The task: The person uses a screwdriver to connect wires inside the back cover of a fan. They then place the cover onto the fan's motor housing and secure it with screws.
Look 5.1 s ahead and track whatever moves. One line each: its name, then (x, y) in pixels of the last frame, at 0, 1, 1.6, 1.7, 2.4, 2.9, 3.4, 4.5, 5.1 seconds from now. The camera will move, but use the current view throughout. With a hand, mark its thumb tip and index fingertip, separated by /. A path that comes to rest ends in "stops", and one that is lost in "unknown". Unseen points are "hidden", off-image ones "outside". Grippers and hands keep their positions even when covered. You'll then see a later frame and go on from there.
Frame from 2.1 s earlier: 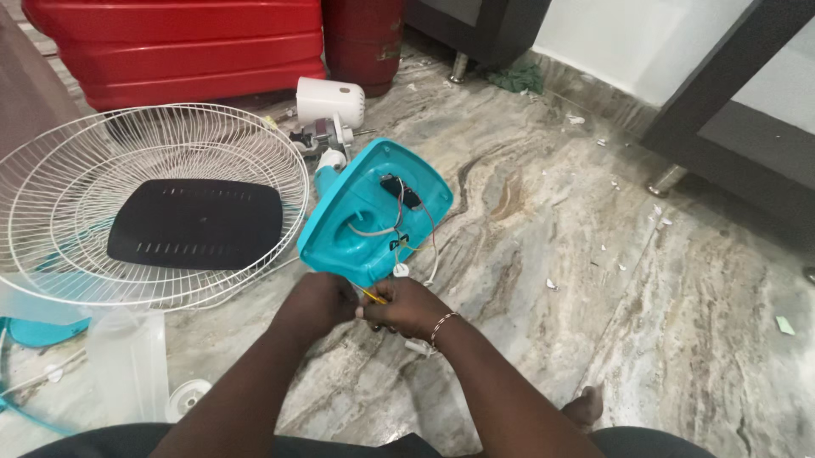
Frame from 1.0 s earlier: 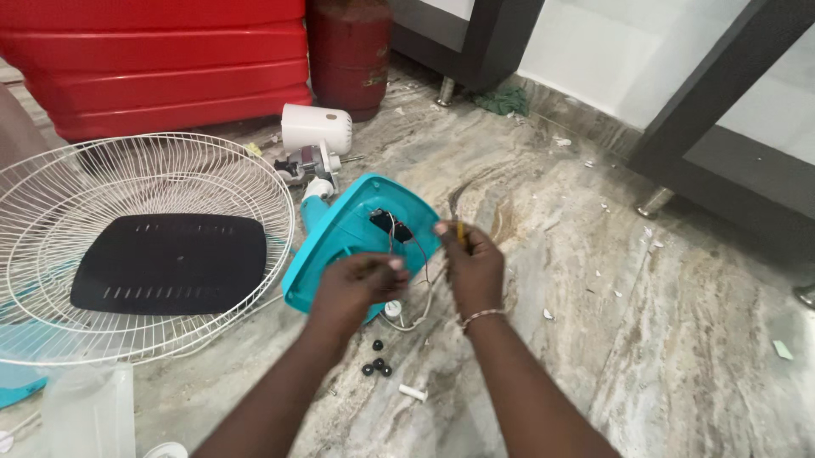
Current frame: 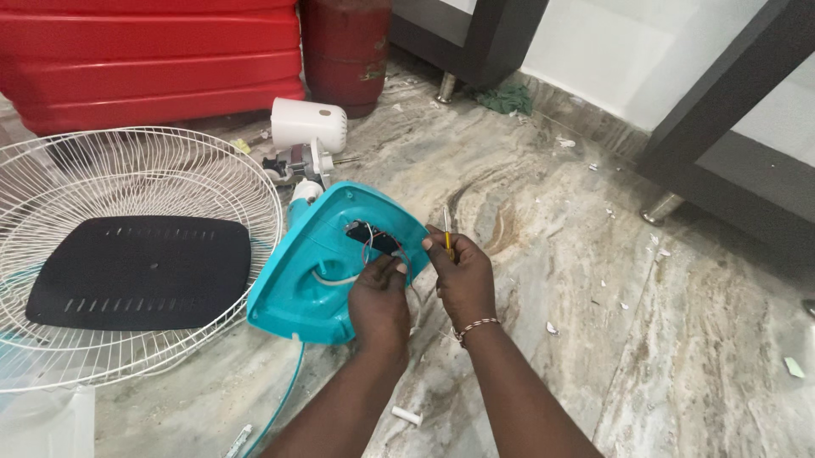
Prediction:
yellow-handled screwdriver: (448, 239) (426, 258) (429, 255) (433, 256) (425, 254) (426, 252) (418, 255) (388, 251) (387, 267)
teal plastic fan base with wiring: (339, 263) (337, 265) (337, 263) (337, 264) (331, 262) (329, 263) (324, 262) (294, 269) (278, 279)
white cylindrical capacitor: hidden hidden hidden hidden hidden hidden hidden (287, 345) (265, 361)
left hand: (404, 263)/(395, 254) (393, 260)/(394, 255) (394, 259)/(394, 258) (394, 257)/(394, 256) (390, 265)/(386, 259) (387, 263)/(384, 258) (379, 268)/(379, 263) (361, 263)/(399, 278) (346, 278)/(360, 269)
right hand: (426, 241)/(426, 246) (403, 267)/(406, 257) (407, 267)/(409, 261) (410, 265)/(410, 260) (399, 265)/(405, 258) (397, 266)/(405, 257) (394, 267)/(397, 255) (366, 275)/(386, 268) (356, 289)/(378, 281)

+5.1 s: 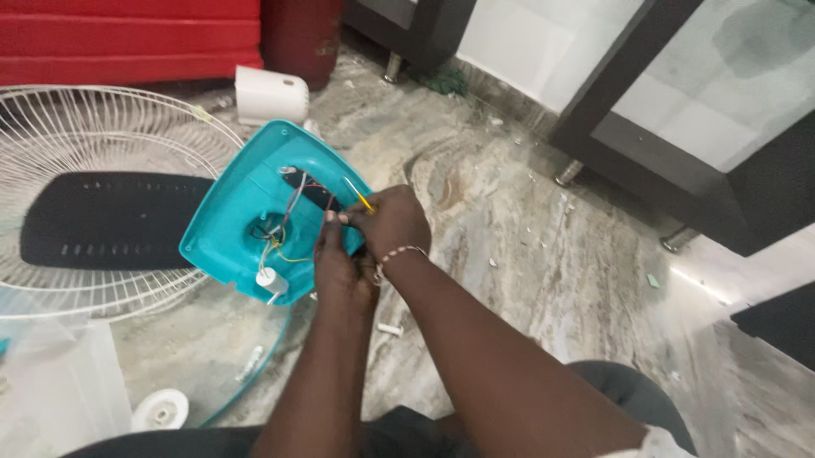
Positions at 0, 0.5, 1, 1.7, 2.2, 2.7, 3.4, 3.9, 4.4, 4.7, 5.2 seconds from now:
yellow-handled screwdriver: (364, 201) (362, 180) (333, 137) (349, 72) (349, 51) (327, 79) (329, 80) (331, 85) (328, 83) (326, 90) (329, 84)
teal plastic fan base with wiring: (275, 214) (260, 174) (230, 124) (212, 92) (225, 99) (230, 99) (235, 99) (239, 99) stops
white cylindrical capacitor: (270, 280) (232, 242) (185, 189) (156, 149) (172, 158) (181, 159) (184, 153) (189, 154) (194, 156) stops
left hand: (328, 215)/(337, 209) (322, 184)/(325, 184) (297, 143)/(305, 150) (271, 115)/(275, 127) (288, 124)/(291, 135) (291, 126)/(298, 137) (300, 127)/(304, 137) stops
right hand: (341, 218)/(357, 213) (339, 193)/(347, 186) (307, 145)/(321, 157) (337, 90)/(325, 79) (328, 71)/(328, 93) (307, 89)/(316, 81) (309, 94)/(316, 84) (312, 99)/(325, 90) (306, 97)/(323, 89) (303, 103)/(325, 94) (303, 96)/(325, 86)

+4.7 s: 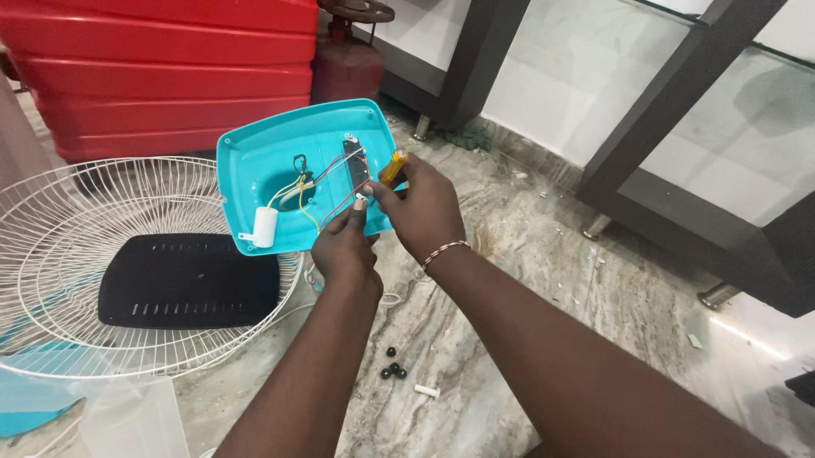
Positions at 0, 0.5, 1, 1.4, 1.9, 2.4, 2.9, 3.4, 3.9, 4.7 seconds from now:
yellow-handled screwdriver: (387, 174) (391, 169) (376, 166) (376, 167) (386, 183) (389, 166) (387, 165) (382, 166) (362, 172) (378, 157)
right hand: (368, 186)/(384, 176) (369, 181)/(386, 171) (356, 180)/(372, 144) (350, 175)/(363, 165) (369, 188)/(374, 155) (372, 165)/(384, 125) (371, 166)/(381, 127) (363, 168)/(368, 129) (360, 177)/(342, 143) (362, 157)/(372, 139)

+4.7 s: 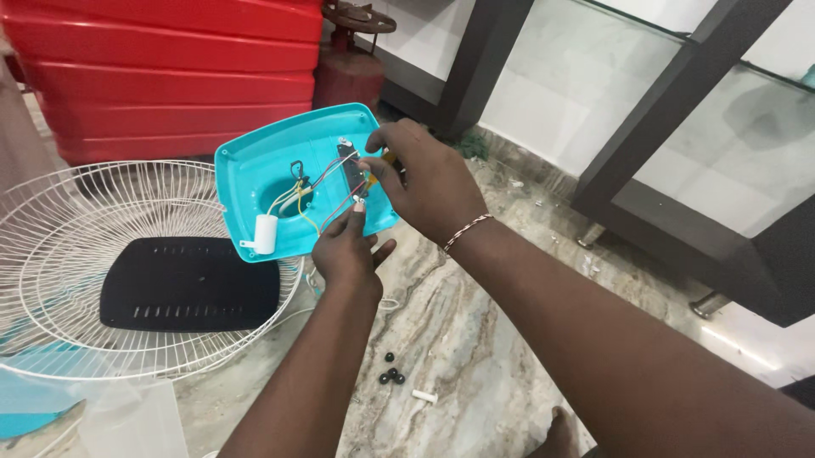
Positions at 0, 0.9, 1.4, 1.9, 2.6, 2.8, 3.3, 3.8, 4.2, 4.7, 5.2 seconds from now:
yellow-handled screwdriver: (381, 168) (375, 175) (367, 174) (367, 170) (359, 195) (360, 191) (363, 183) (366, 175) (365, 178) (360, 187) hidden
left hand: (359, 206)/(363, 210) (361, 206)/(363, 209) (359, 204)/(362, 211) (359, 205)/(364, 212) (353, 203)/(368, 216) (366, 210)/(367, 212) (367, 211)/(369, 214) (367, 211)/(370, 216) (367, 213)/(369, 216) (373, 217)/(370, 219) (376, 222)/(375, 222)
right hand: (365, 167)/(375, 150) (360, 170)/(374, 155) (351, 186)/(369, 164) (364, 172)/(351, 146) (351, 198)/(334, 175) (365, 186)/(341, 161) (350, 188)/(355, 172) (359, 185)/(357, 164) (358, 179)/(351, 157) (356, 185)/(346, 171) (352, 193)/(349, 178)

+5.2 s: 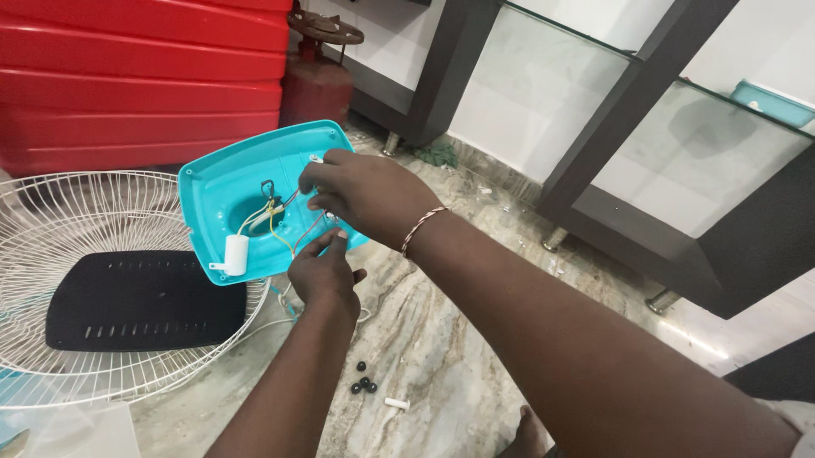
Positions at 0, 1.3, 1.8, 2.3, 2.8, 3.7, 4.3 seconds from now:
teal plastic fan base with wiring: (271, 202) (284, 205) (297, 194) (296, 199) (301, 202) (309, 211) (319, 214)
white cylindrical capacitor: (236, 254) (243, 253) (253, 237) (253, 246) (258, 248) (264, 257) (273, 257)
left hand: (342, 232)/(341, 232) (353, 240)/(348, 237) (365, 222)/(351, 226) (360, 238)/(356, 234) (365, 241)/(359, 237) (371, 249)/(367, 245) (377, 252)/(374, 249)
right hand: (314, 204)/(311, 190) (333, 206)/(333, 192) (357, 213)/(364, 197) (359, 196)/(370, 193) (383, 211)/(384, 209) (379, 212)/(401, 221) (384, 211)/(405, 220)

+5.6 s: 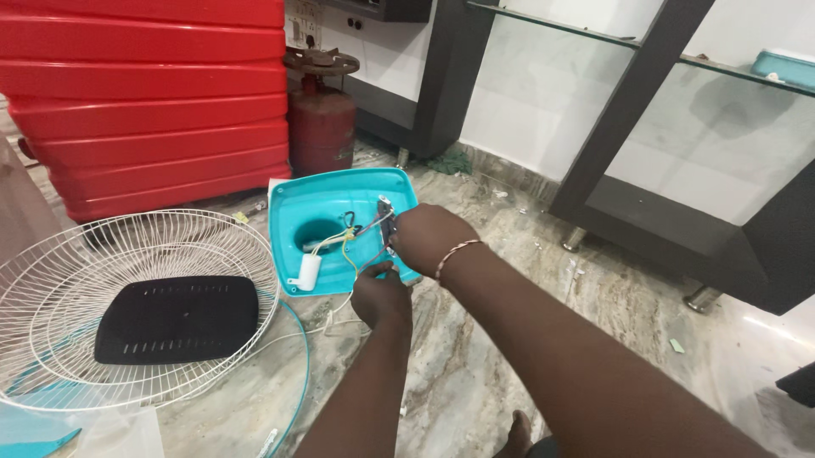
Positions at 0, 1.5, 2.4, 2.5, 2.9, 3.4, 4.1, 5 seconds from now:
yellow-handled screwdriver: hidden hidden hidden hidden (431, 248) (415, 238) (414, 226) (434, 227)
teal plastic fan base with wiring: (345, 232) (342, 232) (354, 234) (348, 234) (339, 238) (333, 239) (328, 242) (347, 268)
white cylindrical capacitor: (308, 271) (309, 274) (317, 270) (312, 274) (303, 281) (306, 291) (309, 290) (310, 276)
left hand: (394, 267)/(389, 264) (389, 271)/(384, 270) (393, 278)/(389, 277) (391, 278)/(386, 277) (382, 277)/(376, 274) (389, 306)/(383, 282) (314, 296)/(298, 280) (318, 285)/(301, 266)
right hand: (396, 240)/(409, 241) (388, 254)/(392, 248) (400, 250)/(409, 266) (406, 241)/(407, 246) (402, 258)/(405, 252) (398, 252)/(393, 248) (400, 244)/(397, 241) (410, 243)/(416, 237)

